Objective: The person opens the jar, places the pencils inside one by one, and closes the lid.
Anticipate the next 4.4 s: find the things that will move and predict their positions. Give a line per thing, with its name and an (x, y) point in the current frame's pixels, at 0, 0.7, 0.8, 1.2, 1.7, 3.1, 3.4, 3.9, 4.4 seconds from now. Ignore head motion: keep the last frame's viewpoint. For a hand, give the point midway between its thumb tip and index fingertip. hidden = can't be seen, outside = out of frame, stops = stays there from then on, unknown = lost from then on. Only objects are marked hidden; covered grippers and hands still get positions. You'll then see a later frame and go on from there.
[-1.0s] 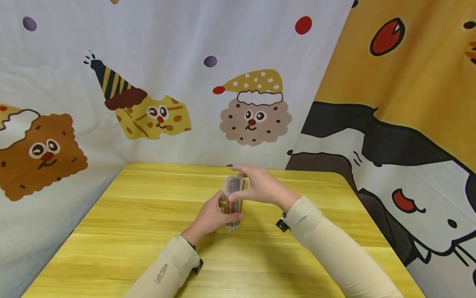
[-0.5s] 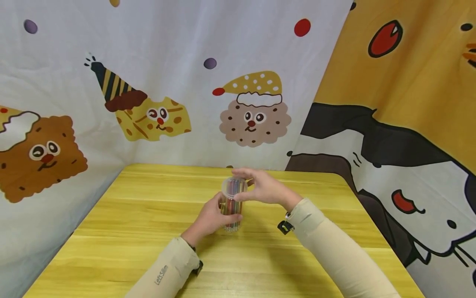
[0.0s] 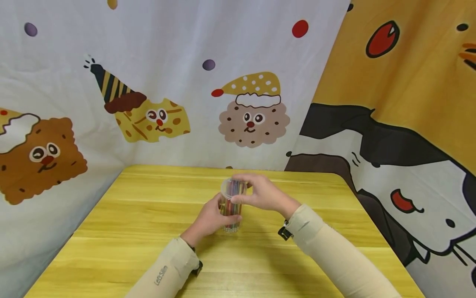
translucent plastic jar lid: (233, 188) (232, 188) (232, 187) (232, 188) (231, 188) (233, 189) (234, 189) (256, 197) (256, 200)
right hand: (232, 188) (233, 187) (232, 187) (231, 187) (232, 187) (233, 190) (235, 189) (254, 195) (253, 203)

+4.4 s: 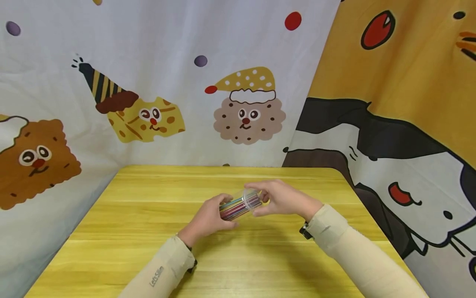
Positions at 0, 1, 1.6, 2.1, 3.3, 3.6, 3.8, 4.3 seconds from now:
translucent plastic jar lid: (252, 198) (241, 194) (241, 191) (236, 192) (229, 189) stops
right hand: (249, 201) (240, 195) (239, 191) (234, 194) (225, 195) (226, 197) (224, 198) (221, 197)

